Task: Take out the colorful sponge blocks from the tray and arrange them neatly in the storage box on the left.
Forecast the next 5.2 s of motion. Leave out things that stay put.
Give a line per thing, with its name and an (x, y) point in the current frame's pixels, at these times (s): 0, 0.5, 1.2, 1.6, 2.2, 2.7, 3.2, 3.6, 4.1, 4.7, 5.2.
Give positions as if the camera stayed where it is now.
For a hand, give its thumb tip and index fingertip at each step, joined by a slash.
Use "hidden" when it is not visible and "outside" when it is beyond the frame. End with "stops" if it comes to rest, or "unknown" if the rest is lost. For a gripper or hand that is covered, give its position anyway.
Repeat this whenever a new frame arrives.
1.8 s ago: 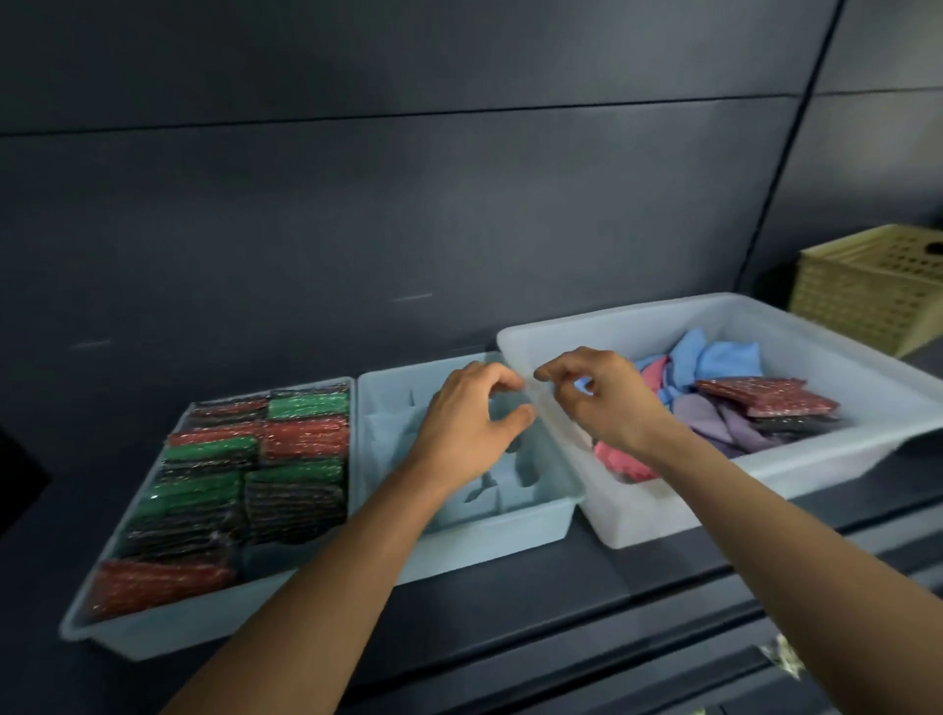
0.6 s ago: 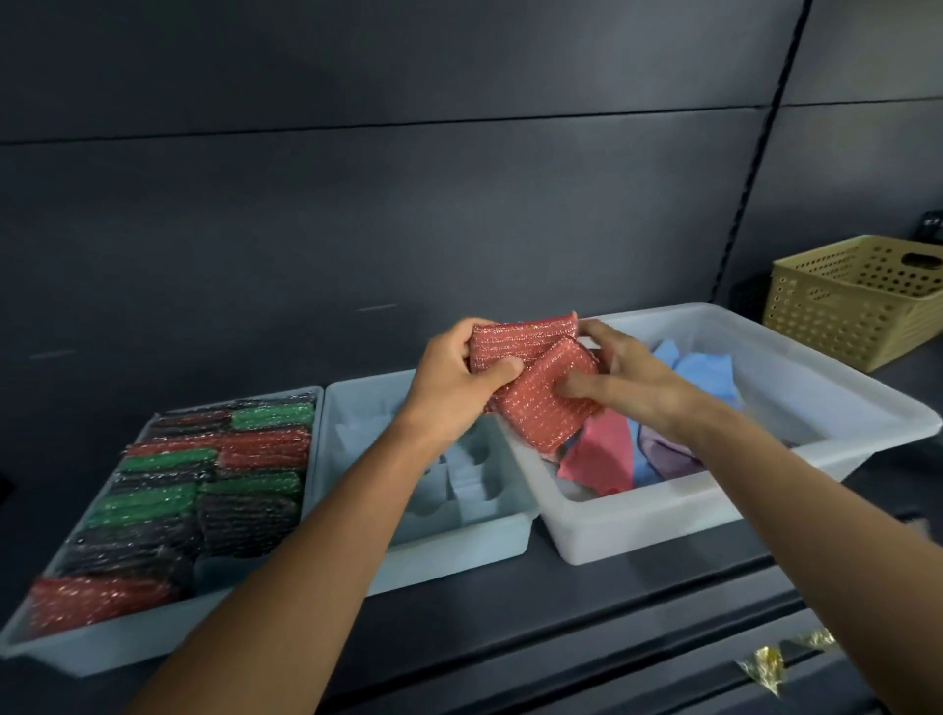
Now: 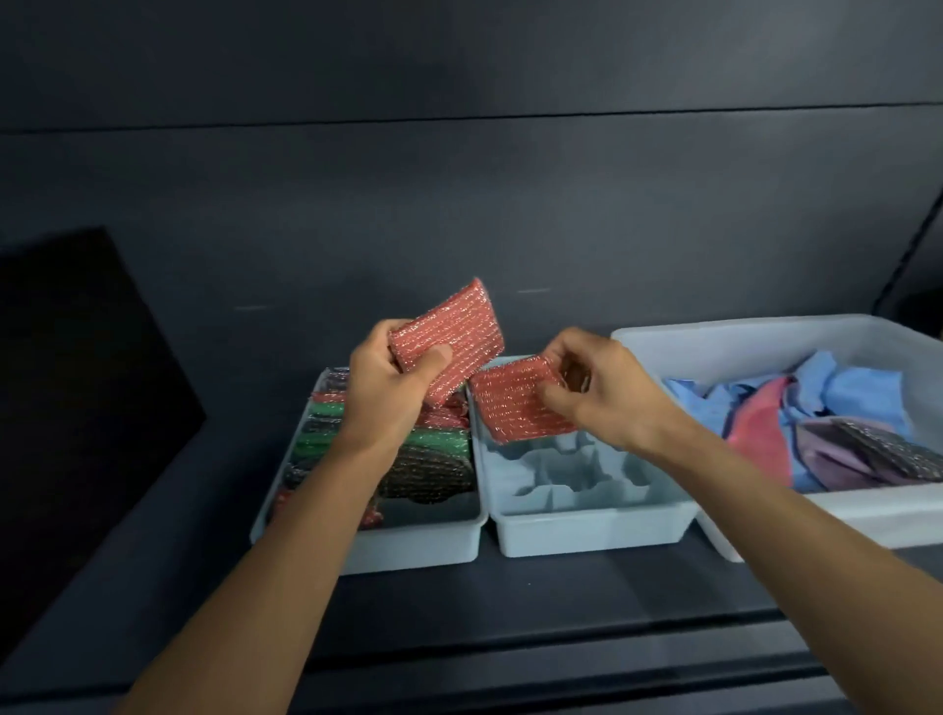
red glitter sponge: (522, 398) (397, 467) hidden hidden (429, 465) stops
red glitter sponge: (446, 341) (316, 374) (413, 462) (424, 487) (436, 494) stops
gray glitter sponge: (896, 447) (896, 447) (896, 447) (896, 447) (896, 447) (902, 431) (908, 416) (920, 436) (887, 335) (584, 349) (409, 496)
gray glitter sponge: (917, 464) hidden hidden hidden hidden hidden outside outside (873, 387) (510, 382) (299, 391)
left hand: (447, 346)/(431, 326) (330, 378)/(306, 359) (403, 460)/(405, 426) (426, 485)/(424, 462) (457, 447)/(450, 425) (726, 424)/(714, 396) (738, 431)/(728, 411) (737, 430)/(732, 410) (768, 379)/(727, 330) (485, 381)/(473, 366) (318, 381)/(297, 374)
right hand: (541, 387)/(549, 378) (439, 461)/(426, 443) (480, 436)/(467, 452) (446, 481)/(443, 461) (487, 448)/(480, 430) (800, 414)/(808, 396) (881, 444)/(914, 450) (939, 477)/outside (837, 382)/(823, 371) (596, 337)/(602, 358) (422, 487)/(427, 471)

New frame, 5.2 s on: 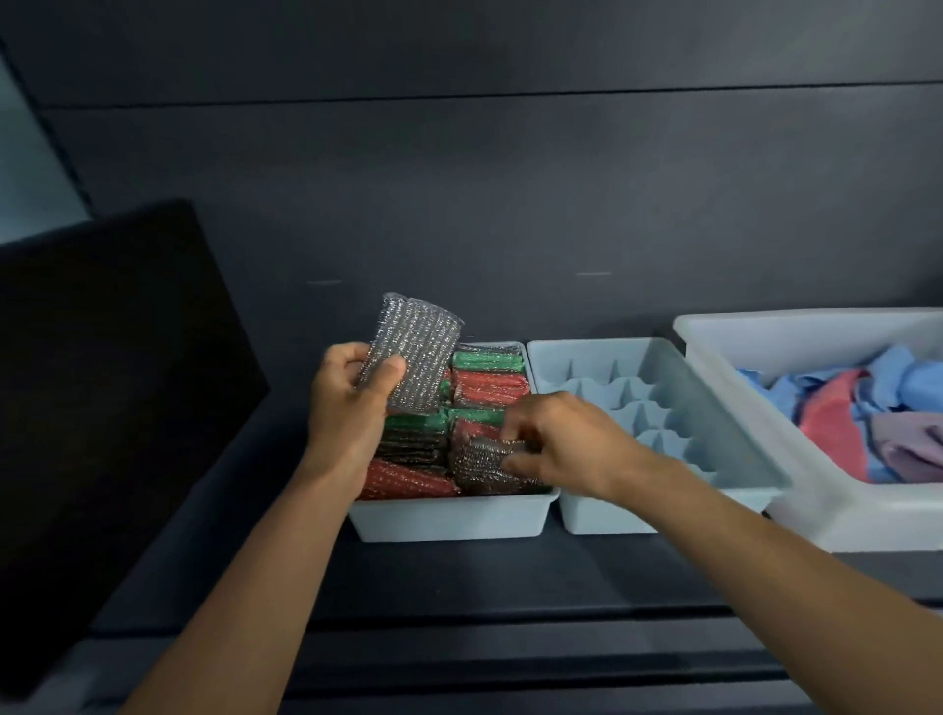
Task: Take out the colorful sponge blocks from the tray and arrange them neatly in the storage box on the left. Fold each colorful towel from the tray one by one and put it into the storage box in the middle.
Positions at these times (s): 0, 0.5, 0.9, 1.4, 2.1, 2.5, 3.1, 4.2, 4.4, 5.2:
gray glitter sponge: (491, 464) (525, 463) stops
gray glitter sponge: (410, 352) (450, 408) (478, 465) (469, 467) (541, 463) stops
blue towel: (781, 392) (781, 392) (781, 392) (781, 392) (781, 392) (781, 392) (760, 361) (657, 320) (634, 305) (627, 298)
left hand: (407, 349)/(383, 342) (451, 409)/(439, 385) (462, 469)/(468, 424) (459, 462)/(465, 450) (569, 433)/(569, 413) (696, 392)/(692, 381) (706, 356)/(706, 343) (676, 218)/(681, 220) (673, 200)/(660, 199) (614, 187)/(604, 198)
right hand: (498, 458)/(502, 442) (475, 426)/(483, 347) (497, 450)/(493, 423) (509, 450)/(503, 431) (606, 398)/(603, 408) (793, 395)/(778, 391) (784, 333)/(785, 347) (708, 201)/(669, 238) (651, 221)/(656, 235) (676, 183)/(696, 228)

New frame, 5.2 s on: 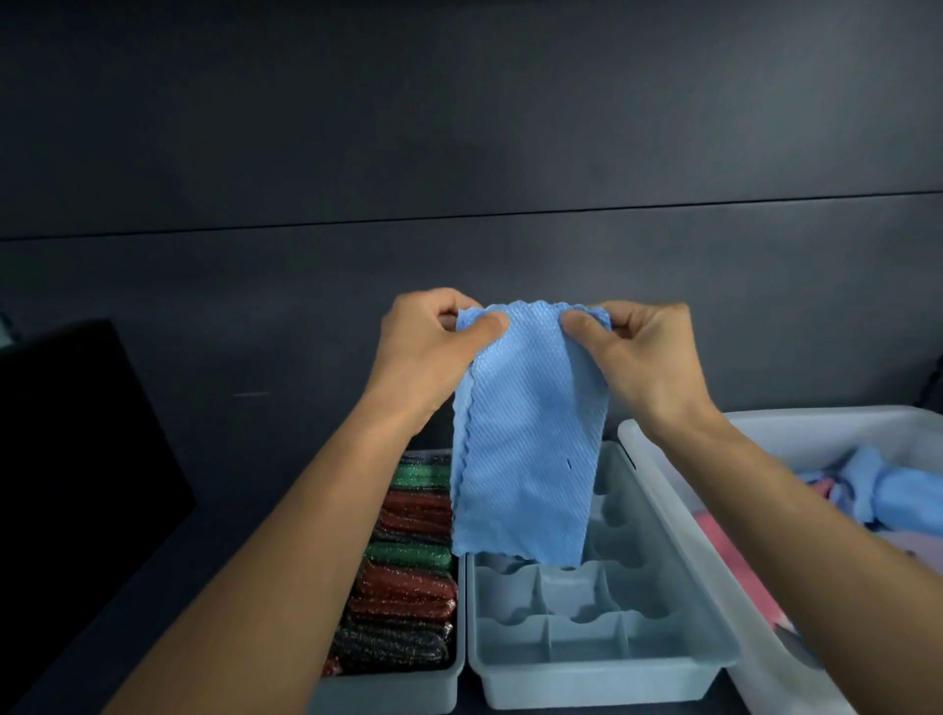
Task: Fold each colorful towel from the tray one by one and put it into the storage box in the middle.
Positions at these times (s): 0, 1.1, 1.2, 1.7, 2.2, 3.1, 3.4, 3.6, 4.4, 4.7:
blue towel: (528, 431) (541, 397) (537, 393) (513, 436) (538, 462) (548, 459) (536, 444) (535, 439) (500, 454) (497, 473)
left hand: (503, 317)/(493, 328) (547, 400)/(546, 423) (537, 396)/(541, 427) (467, 382)/(521, 407) (499, 399)/(529, 414) (491, 396)/(532, 418) (523, 441)/(527, 431) (519, 434)/(521, 425) (486, 458)/(492, 444) (481, 470)/(490, 457)
right hand: (566, 313)/(593, 357) (542, 280)/(538, 275) (548, 282)/(540, 276) (530, 467)/(513, 445) (547, 453)/(518, 430) (587, 436)/(560, 445) (569, 396)/(544, 401) (544, 439)/(528, 429) (515, 468)/(514, 455) (509, 479)/(503, 469)

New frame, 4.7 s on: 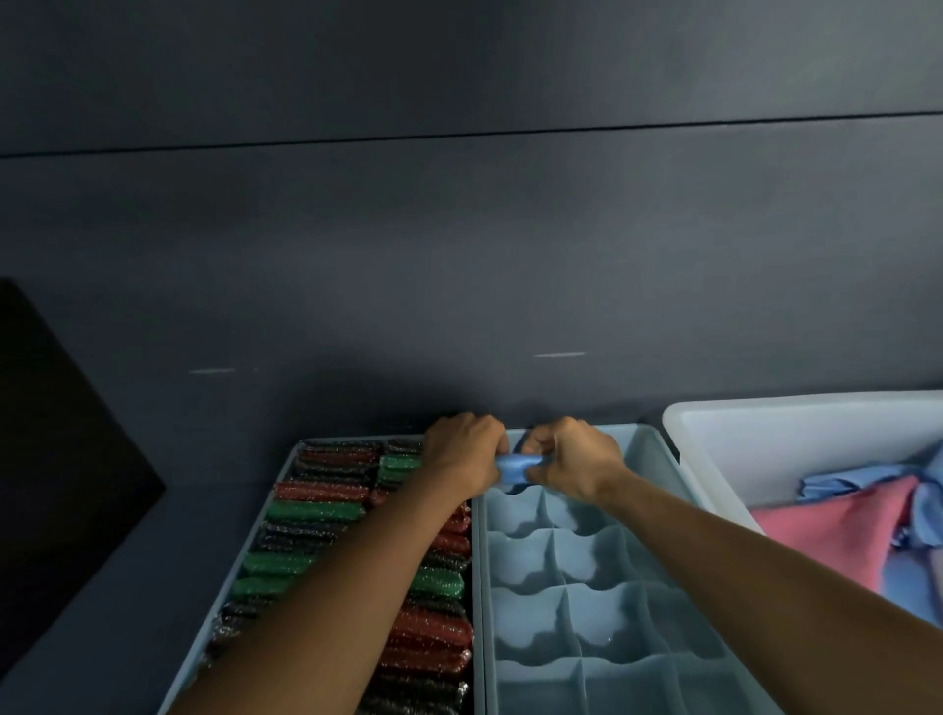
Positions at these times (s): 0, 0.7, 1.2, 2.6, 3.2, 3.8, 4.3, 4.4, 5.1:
pink towel: (840, 531) (840, 531) (804, 568) (712, 396) (656, 456) (635, 445) (673, 406) (676, 399) (688, 386)
left hand: (497, 462)/(507, 444) (499, 452)/(503, 431) (699, 493)/(698, 466) (695, 290)/(692, 298) (687, 312)/(685, 318) (646, 295)/(672, 290) (721, 414)/(697, 381) (699, 406)/(697, 401) (680, 562)/(711, 537)
right hand: (530, 472)/(523, 459) (538, 480)/(526, 475) (846, 588)/(795, 536) (844, 280)/(831, 295) (735, 264)/(729, 314) (714, 317)/(687, 282) (712, 200)/(780, 239) (729, 191)/(803, 237) (711, 253)/(746, 258)

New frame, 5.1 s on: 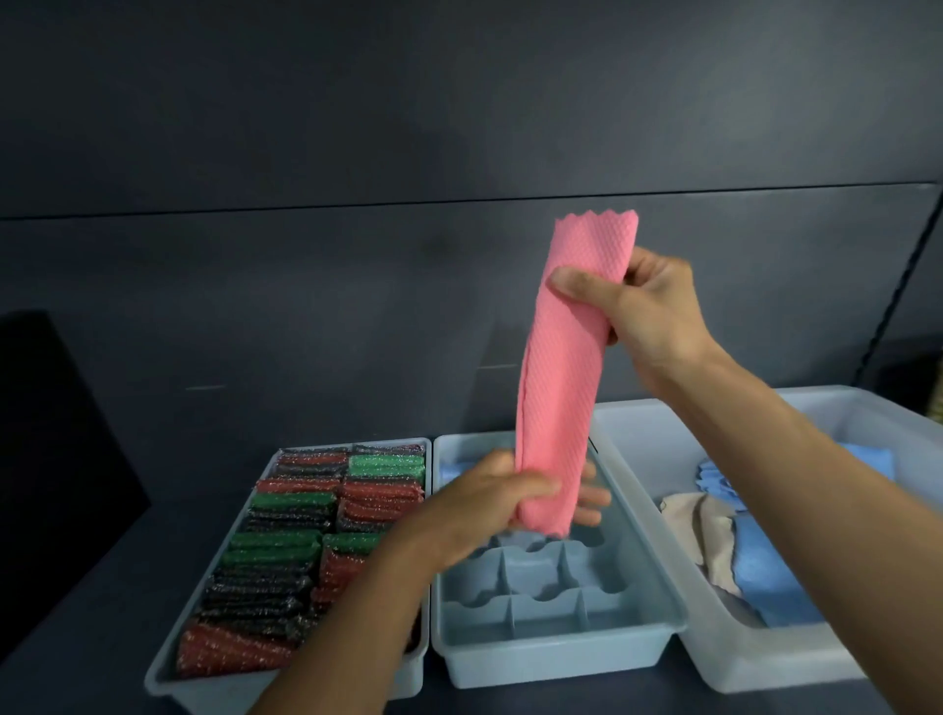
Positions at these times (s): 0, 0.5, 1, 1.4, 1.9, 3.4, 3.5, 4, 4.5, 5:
pink towel: (567, 372) (553, 385) (514, 413) (502, 451) (511, 428) (513, 467) (511, 471) (505, 446) (505, 471) (510, 472)
left hand: (560, 489)/(586, 475) (528, 520)/(523, 508) (502, 392)/(519, 411) (468, 370)/(517, 407) (456, 375)/(529, 413) (474, 446)/(501, 451) (489, 450)/(500, 461) (490, 452)/(499, 438) (473, 464)/(475, 457) (474, 467)/(485, 455)
right hand: (553, 277)/(571, 279) (550, 310)/(553, 296) (530, 370)/(520, 362) (514, 489)/(492, 437) (521, 419)/(519, 417) (542, 457)/(506, 449) (530, 434)/(504, 454) (509, 457)/(519, 440) (512, 464)/(509, 449) (522, 466)/(527, 472)

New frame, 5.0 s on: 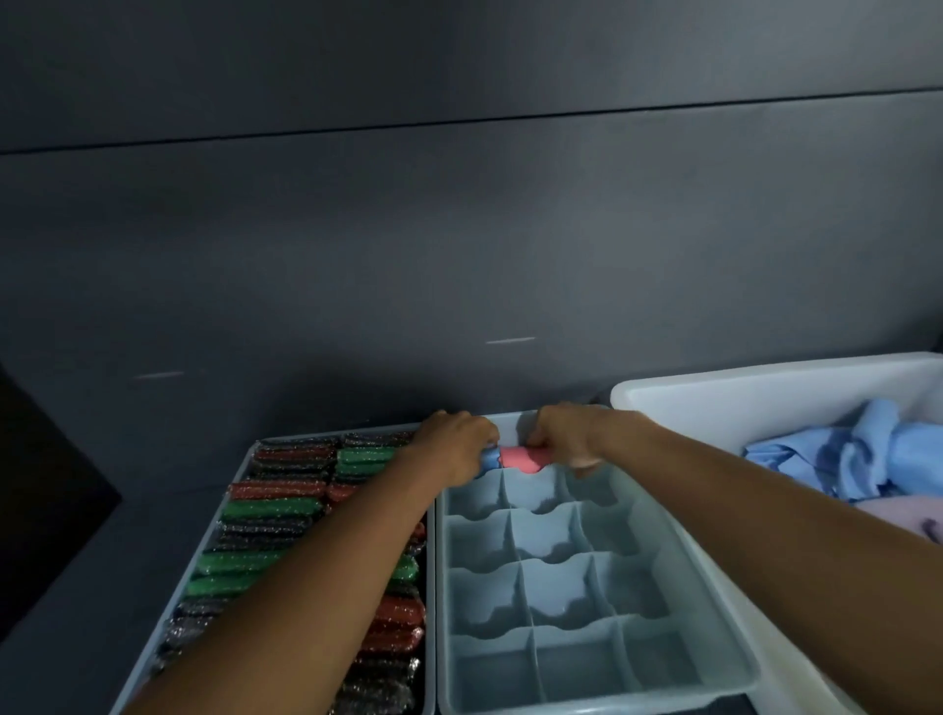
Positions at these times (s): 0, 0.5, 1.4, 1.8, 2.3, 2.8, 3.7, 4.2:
pink towel: (523, 460) (529, 467) (546, 488) stops
beige towel: (794, 567) (794, 567) (793, 429) (621, 440) (682, 504) (619, 451) (674, 522) (591, 499)
left hand: (482, 459)/(495, 442) (635, 486)/(629, 443) (625, 277)/(632, 283) (591, 253)/(610, 262) (667, 420)/(620, 333) (646, 407)/(605, 340) (574, 335)/(568, 339) (537, 359)/(561, 348)
right hand: (539, 458)/(545, 464) (750, 498)/(716, 469) (724, 271)/(750, 277) (642, 341)/(652, 328) (633, 274)/(595, 338) (535, 359)/(563, 374) (623, 325)/(644, 353) (699, 296)/(591, 356)

